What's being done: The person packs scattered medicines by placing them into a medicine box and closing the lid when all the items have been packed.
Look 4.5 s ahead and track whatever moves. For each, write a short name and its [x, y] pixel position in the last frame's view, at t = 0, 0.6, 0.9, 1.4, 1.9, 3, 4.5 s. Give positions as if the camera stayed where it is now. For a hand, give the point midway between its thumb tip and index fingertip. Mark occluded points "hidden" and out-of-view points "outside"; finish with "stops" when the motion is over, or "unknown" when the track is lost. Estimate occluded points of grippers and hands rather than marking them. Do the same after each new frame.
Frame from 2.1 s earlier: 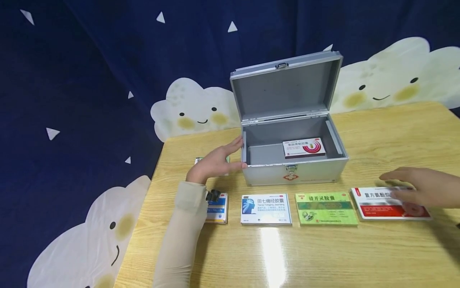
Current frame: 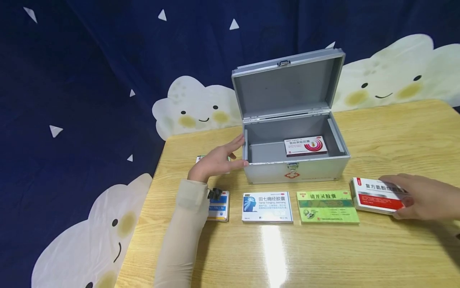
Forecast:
red and white medicine carton: [387, 197] [394, 170] [398, 164] [398, 163] [393, 154] [390, 140] [364, 128]
right hand: [389, 198] [401, 172] [404, 165] [404, 162] [400, 154] [398, 141] [366, 132]

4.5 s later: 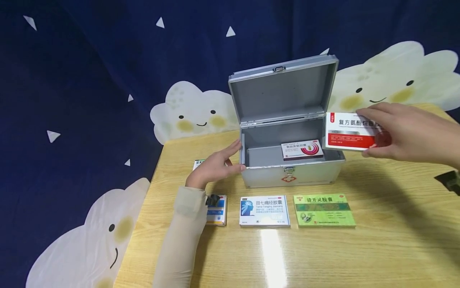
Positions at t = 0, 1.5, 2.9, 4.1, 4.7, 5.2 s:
red and white medicine carton: [358, 132] [325, 125] [298, 125] [291, 132] [296, 138] [292, 140]
right hand: [360, 136] [329, 126] [300, 128] [290, 134] [294, 138] [292, 141]

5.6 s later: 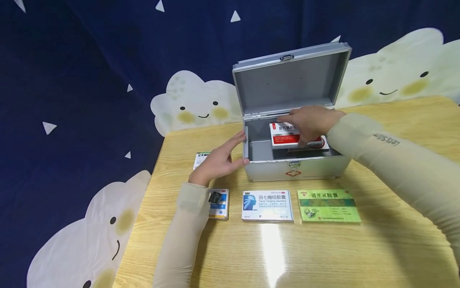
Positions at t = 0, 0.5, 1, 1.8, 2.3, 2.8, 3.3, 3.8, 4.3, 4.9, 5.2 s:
red and white medicine carton: [296, 134] [298, 137] [298, 139] [301, 144] [302, 143] [303, 144] [306, 142] stops
right hand: [291, 134] [291, 135] [292, 138] [292, 142] [294, 143] [289, 146] [291, 144] [285, 140] [283, 120] [316, 117] [328, 133]

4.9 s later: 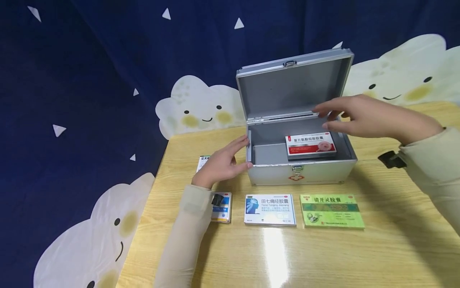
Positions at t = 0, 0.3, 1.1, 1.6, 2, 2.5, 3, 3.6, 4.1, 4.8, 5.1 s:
right hand: [319, 121] [331, 136] [343, 177] [338, 193] [333, 202] [331, 207] [330, 214] [328, 213] [326, 213] [331, 210] [333, 209]

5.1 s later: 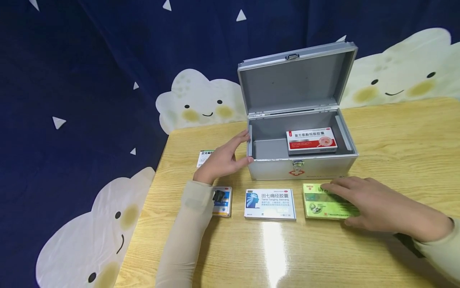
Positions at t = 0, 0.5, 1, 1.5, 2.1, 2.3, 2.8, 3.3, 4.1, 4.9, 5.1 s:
green medicine carton: [335, 202] [339, 201] [341, 197] [350, 188] [349, 171] [347, 169] [344, 161] [346, 147] [333, 137] [328, 131] [326, 132]
right hand: [334, 204] [338, 203] [342, 201] [352, 193] [351, 177] [350, 175] [346, 166] [346, 151] [335, 138] [323, 130] [318, 131]

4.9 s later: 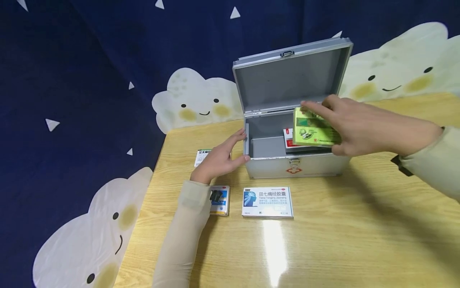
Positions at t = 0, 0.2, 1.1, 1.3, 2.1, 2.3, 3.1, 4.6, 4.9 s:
green medicine carton: [323, 129] [322, 130] [319, 125] [317, 125] [312, 127] [311, 127] [304, 129] [306, 133] [306, 135]
right hand: [319, 128] [314, 129] [309, 128] [304, 128] [299, 130] [297, 131] [293, 133] [295, 136] [294, 138]

